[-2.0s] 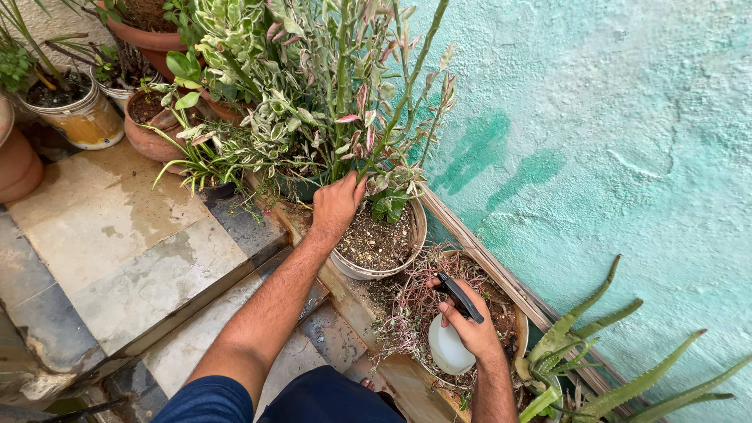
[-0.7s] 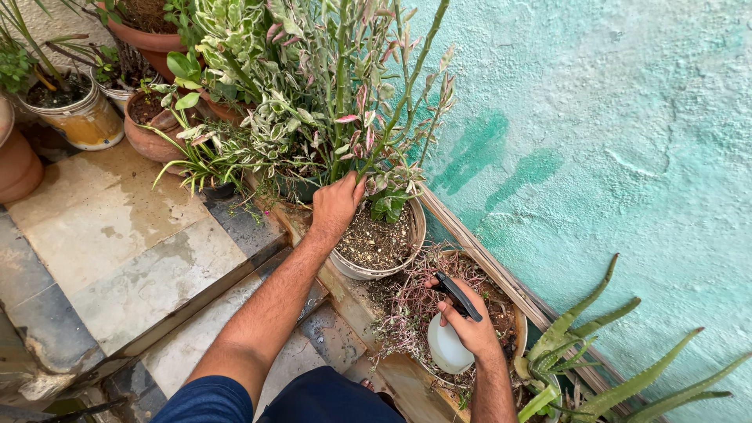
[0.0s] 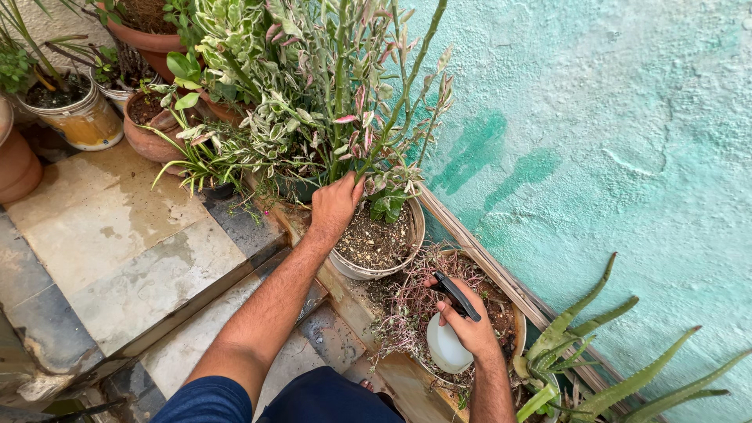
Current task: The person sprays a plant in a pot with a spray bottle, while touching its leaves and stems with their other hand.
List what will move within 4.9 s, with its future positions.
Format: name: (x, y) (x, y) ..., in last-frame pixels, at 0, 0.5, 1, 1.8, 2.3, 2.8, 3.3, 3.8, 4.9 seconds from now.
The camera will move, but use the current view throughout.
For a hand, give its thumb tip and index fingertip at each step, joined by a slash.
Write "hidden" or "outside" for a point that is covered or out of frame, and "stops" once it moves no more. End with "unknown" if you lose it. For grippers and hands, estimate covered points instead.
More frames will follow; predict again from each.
white spray bottle with black trigger: (451, 331) (452, 331) (451, 331) (451, 333) (454, 333) (454, 332) (418, 276) (413, 278) (408, 279)
right hand: (438, 303)/(434, 281) (437, 304)/(433, 282) (438, 304)/(434, 282) (438, 303)/(435, 276) (438, 300)/(433, 279) (440, 293)/(434, 272) (416, 244)/(407, 220) (406, 239)/(402, 219) (396, 235)/(394, 218)

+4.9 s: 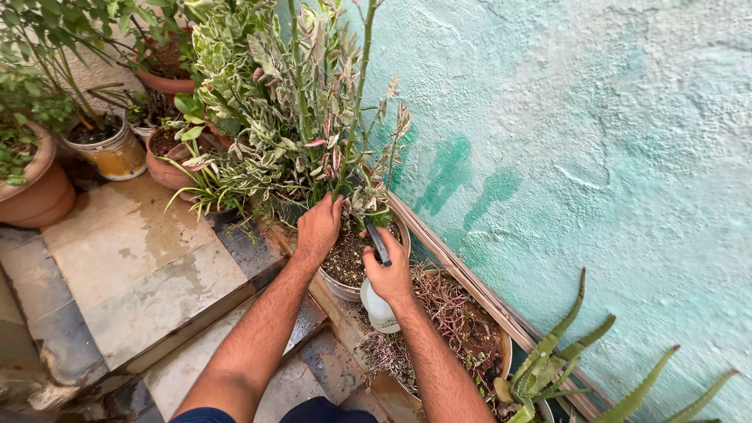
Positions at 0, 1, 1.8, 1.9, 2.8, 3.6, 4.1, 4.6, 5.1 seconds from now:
left hand: (340, 200)/(333, 198) (338, 199)/(333, 199) (338, 197)/(331, 198) (339, 197)/(333, 197) (340, 196)/(335, 195) (321, 215)/(323, 195) (259, 323)/(246, 313) (259, 395)/(235, 399) (266, 410)/(249, 411)
right hand: (367, 249)/(365, 233) (368, 256)/(369, 240) (367, 254)/(372, 234) (364, 251)/(371, 232) (374, 258)/(374, 238) (370, 260)/(371, 241) (377, 261)/(375, 244) (367, 263)/(370, 244) (361, 261)/(366, 241)

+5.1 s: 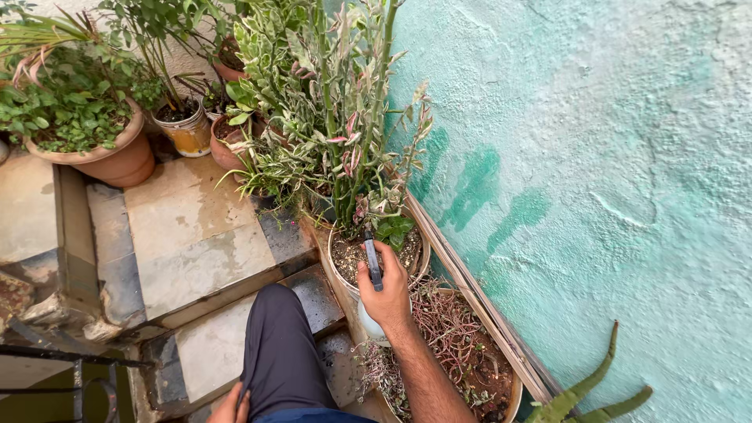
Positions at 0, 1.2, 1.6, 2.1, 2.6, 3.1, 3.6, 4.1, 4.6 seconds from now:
white spray bottle with black trigger: (374, 300) (378, 303) (370, 312) (358, 303) stops
left hand: (259, 385)/(244, 382) (352, 244)/(355, 225) (334, 251)/(336, 236) outside outside outside outside outside outside
right hand: (361, 263)/(371, 244) (371, 263)/(375, 247) (361, 265)/(366, 247) (347, 257)/(354, 238) stops

